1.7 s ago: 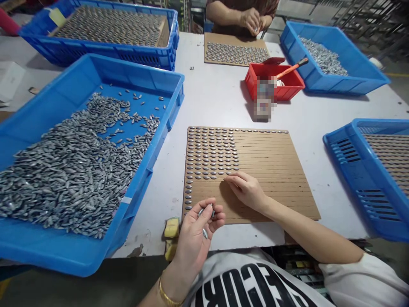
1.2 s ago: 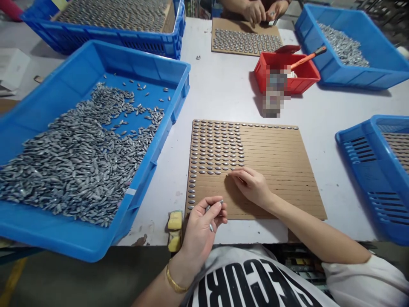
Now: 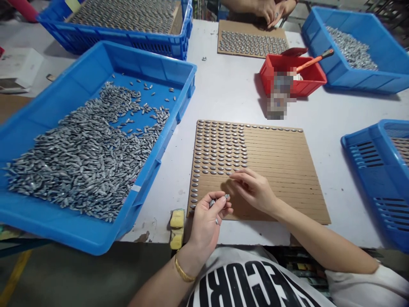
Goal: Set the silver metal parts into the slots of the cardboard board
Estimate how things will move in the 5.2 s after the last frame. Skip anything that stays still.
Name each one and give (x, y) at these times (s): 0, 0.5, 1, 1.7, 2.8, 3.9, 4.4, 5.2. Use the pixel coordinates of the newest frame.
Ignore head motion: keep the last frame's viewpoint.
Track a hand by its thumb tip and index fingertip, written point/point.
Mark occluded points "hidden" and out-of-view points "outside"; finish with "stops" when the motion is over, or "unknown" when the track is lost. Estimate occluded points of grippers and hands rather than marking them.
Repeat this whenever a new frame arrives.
handful of silver metal parts: (215, 207) (226, 217) (227, 209) (228, 213) (218, 199) (225, 196) (225, 203) (234, 209)
silver oval metal part: (228, 197) (232, 192) (240, 177) (235, 173) stops
left hand: (226, 198)/(223, 196) (233, 195)/(239, 191) (231, 195)/(233, 191) (231, 197)/(233, 193) (217, 181)/(224, 185) (223, 183)/(231, 184) (228, 192)/(233, 195) (237, 197)/(240, 197)
right hand: (236, 183)/(230, 180) (243, 196)/(232, 192) (246, 180)/(240, 181) (243, 177)/(234, 176) (273, 113)/(270, 105) (233, 224)/(233, 222) (235, 213)/(231, 214) (247, 199)/(240, 198)

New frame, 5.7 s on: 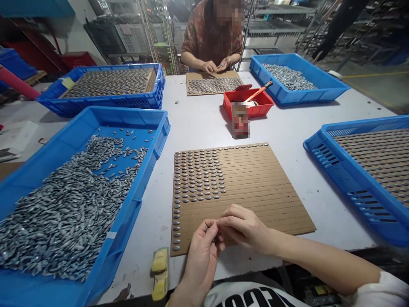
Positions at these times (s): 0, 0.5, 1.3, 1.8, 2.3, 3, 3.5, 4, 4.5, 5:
handful of silver metal parts: (211, 235) (209, 232) (208, 231) (207, 234) (211, 234) (212, 233) (203, 231) (195, 236) (151, 237) (147, 234)
silver oval metal part: (218, 223) (227, 206) (228, 197) (229, 197) (224, 195) stops
silver oval metal part: hidden hidden hidden hidden hidden (221, 227) (215, 225) (208, 228) (201, 215) (196, 210)
left hand: (218, 224)/(218, 228) (214, 226)/(211, 221) (217, 227)/(215, 224) (218, 226)/(219, 226) (221, 230)/(220, 226) (221, 229)/(221, 225) (215, 229)/(212, 222) (209, 231)/(205, 228) (151, 232)/(156, 216) (150, 237)/(149, 224)
right hand: (227, 228)/(219, 228) (234, 208)/(229, 209) (235, 200)/(230, 202) (236, 199)/(230, 201) (231, 199)/(225, 199) (228, 197)/(224, 199) (225, 207)/(220, 204) (214, 232)/(209, 230) (208, 216)/(203, 219) (201, 212)/(198, 214)

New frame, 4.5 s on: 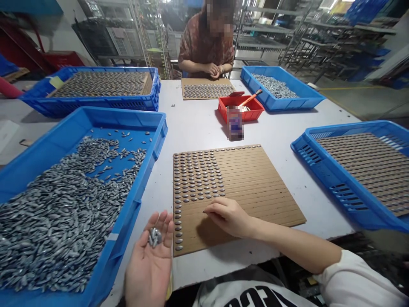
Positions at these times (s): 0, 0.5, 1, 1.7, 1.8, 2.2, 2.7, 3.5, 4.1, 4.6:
handful of silver metal parts: (155, 236) (150, 234) (151, 242) (148, 248) (148, 249) (151, 245) (145, 246) (148, 250) stops
silver oval metal part: (204, 211) (197, 209) (193, 209) (192, 206) (192, 206) (191, 206) (190, 207) (190, 206) (189, 208) (187, 208)
left hand: (154, 232)/(159, 215) (153, 237)/(151, 224) (148, 238)/(148, 227) (148, 236)/(145, 231) (148, 236)/(146, 229) (153, 237)/(149, 229) (153, 238)/(148, 233) (150, 239)/(145, 237) stops
right hand: (211, 213)/(206, 216) (202, 211)/(200, 213) (200, 210)/(197, 212) (198, 209)/(194, 211) (198, 208)/(194, 211) (196, 207)/(194, 210) (196, 208)/(193, 211) (197, 207)/(193, 209) (197, 209)/(193, 211) (195, 209)/(191, 212)

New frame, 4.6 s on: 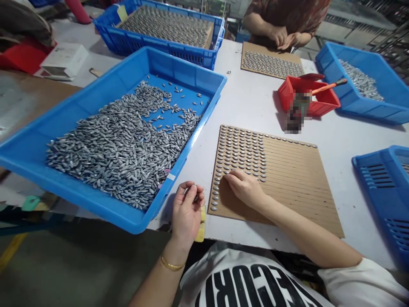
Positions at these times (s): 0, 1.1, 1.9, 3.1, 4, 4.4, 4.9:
handful of silver metal parts: (191, 194) hidden (230, 215) (215, 206) (218, 209) (222, 213) (227, 218)
silver oval metal part: (224, 176) (232, 180) stops
silver oval metal part: hidden (230, 200) (234, 178) hidden hidden (235, 177) (235, 177)
silver oval metal part: hidden hidden hidden hidden (227, 202) (236, 205) (234, 183)
left hand: (196, 188)/(193, 186) (229, 202)/(230, 201) (228, 204)/(231, 201) (226, 206)/(223, 198) (225, 203)/(222, 196) (234, 206)/(235, 209) (227, 207)/(229, 199)
right hand: (232, 179)/(226, 180) (237, 206)/(229, 202) (238, 179)/(234, 182) (240, 190)/(233, 190) (234, 203)/(226, 197) (244, 207)/(236, 205) (241, 187)/(234, 187)

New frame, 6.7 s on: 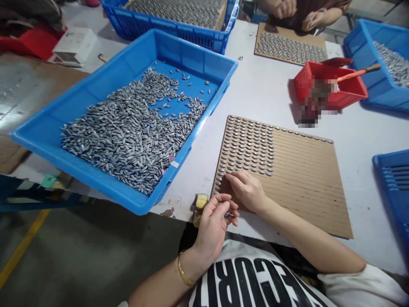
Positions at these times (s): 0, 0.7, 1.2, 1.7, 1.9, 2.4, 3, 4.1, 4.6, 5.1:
handful of silver metal parts: (227, 213) (222, 206) hidden hidden hidden hidden (202, 193) (211, 195) (216, 194) (209, 194)
silver oval metal part: hidden hidden hidden (236, 200) (238, 198) (235, 191) (240, 178) (234, 179) (237, 174) (237, 174)
silver oval metal part: hidden hidden hidden hidden hidden hidden hidden hidden (217, 198) (226, 189)
left hand: (228, 203)/(229, 200) (214, 190)/(222, 190) (220, 191)/(229, 189) (238, 202)/(237, 199) (241, 204)/(239, 198) (232, 199)/(235, 191) (200, 189)/(202, 176) (203, 183)/(211, 179) (210, 185)/(219, 180) (223, 191)/(222, 190)
right hand: (232, 182)/(225, 178) (239, 185)/(230, 178) (233, 212)/(227, 211) (242, 207)/(236, 202) (243, 202)/(242, 203) (244, 194)/(238, 195) (247, 182)/(240, 182) (239, 186)/(231, 181) (224, 202)/(221, 202) (232, 201)/(227, 197)

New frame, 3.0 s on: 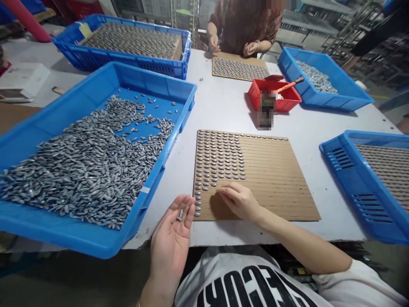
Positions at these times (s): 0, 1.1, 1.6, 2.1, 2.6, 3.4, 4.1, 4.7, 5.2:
handful of silver metal parts: (180, 215) (188, 214) (194, 213) (187, 214) (180, 215) hidden hidden hidden hidden
silver oval metal part: hidden hidden (194, 216) (200, 206) (205, 205) (209, 196) (203, 194) stops
silver oval metal part: hidden hidden hidden hidden hidden hidden hidden (191, 215) (206, 216)
left hand: (177, 210)/(178, 196) (179, 204)/(187, 198) (186, 204)/(196, 196) (199, 208)/(199, 207) (182, 207)/(180, 201) (175, 209)/(172, 201) (179, 214)/(183, 206) (189, 217)/(191, 209) (207, 218)/(206, 217)
right hand: (224, 192)/(218, 193) (217, 197)/(209, 195) (203, 218)/(201, 219) (207, 217)/(202, 214) (213, 207)/(206, 208) (214, 201)/(208, 202) (213, 197)/(205, 198) (212, 200)/(205, 199) (217, 221)/(206, 220)

